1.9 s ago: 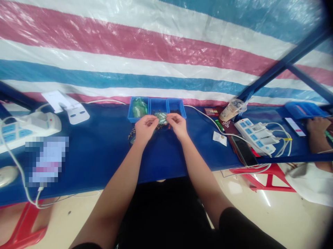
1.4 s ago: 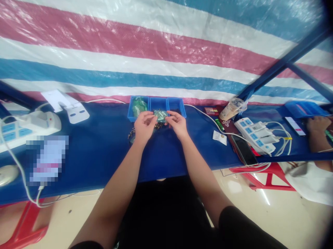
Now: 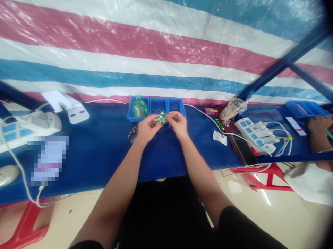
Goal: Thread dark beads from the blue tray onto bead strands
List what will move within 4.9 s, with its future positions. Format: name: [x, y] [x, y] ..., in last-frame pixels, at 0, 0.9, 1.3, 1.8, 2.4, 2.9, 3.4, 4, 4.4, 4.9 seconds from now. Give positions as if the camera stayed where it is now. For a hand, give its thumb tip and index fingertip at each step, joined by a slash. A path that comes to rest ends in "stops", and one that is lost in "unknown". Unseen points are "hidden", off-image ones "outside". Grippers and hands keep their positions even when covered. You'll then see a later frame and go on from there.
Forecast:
small green plastic bag: [162, 118] [160, 118] [159, 116] [134, 109] [139, 108] hidden hidden hidden hidden hidden
small dark bead piece: hidden hidden hidden hidden [159, 131] [160, 120] stops
left hand: [160, 123]/[159, 116] [154, 118]/[157, 117] [155, 119]/[155, 116] [128, 113]/[126, 110] [135, 115]/[135, 113] [148, 118]/[150, 115] [158, 121]/[159, 119] stops
right hand: [166, 117]/[168, 115] [166, 117]/[165, 117] [164, 118]/[165, 117] [161, 125]/[160, 124] [159, 135]/[160, 134] [161, 121]/[160, 117] stops

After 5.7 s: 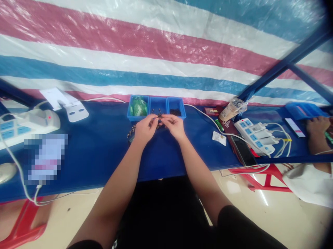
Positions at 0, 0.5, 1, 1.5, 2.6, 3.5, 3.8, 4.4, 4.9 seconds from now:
small dark bead piece: hidden hidden hidden hidden hidden [157, 128] [157, 124] [161, 117] [161, 117]
left hand: [157, 120]/[158, 117] [157, 120]/[158, 117] [160, 121]/[160, 119] [160, 121]/[160, 118] [154, 117]/[157, 116] [152, 116]/[155, 115] [152, 116]/[155, 116] [159, 121]/[159, 116] [159, 120]/[159, 117]
right hand: [161, 119]/[162, 116] [162, 119]/[162, 116] [163, 119]/[163, 117] [160, 120]/[161, 118] [180, 110]/[180, 110] [159, 130]/[157, 127] [159, 126]/[157, 126] [163, 118]/[162, 117] [162, 118]/[162, 117]

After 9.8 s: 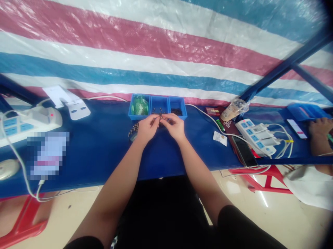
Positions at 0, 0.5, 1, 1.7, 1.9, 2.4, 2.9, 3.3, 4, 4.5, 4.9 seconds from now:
small dark bead piece: hidden hidden hidden [160, 125] [160, 124] [162, 118] stops
right hand: [160, 120]/[160, 117] [162, 118]/[162, 115] [166, 116]/[165, 114] [162, 128]/[160, 124] [161, 127]/[160, 124] [162, 119]/[163, 118] stops

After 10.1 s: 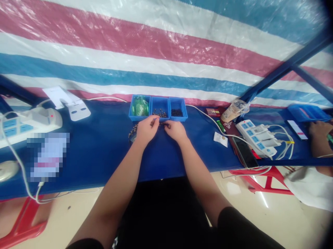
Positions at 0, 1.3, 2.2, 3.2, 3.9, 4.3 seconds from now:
small dark bead piece: [163, 124] [163, 118] stops
right hand: [166, 127]/[162, 124] [164, 117]/[163, 120] stops

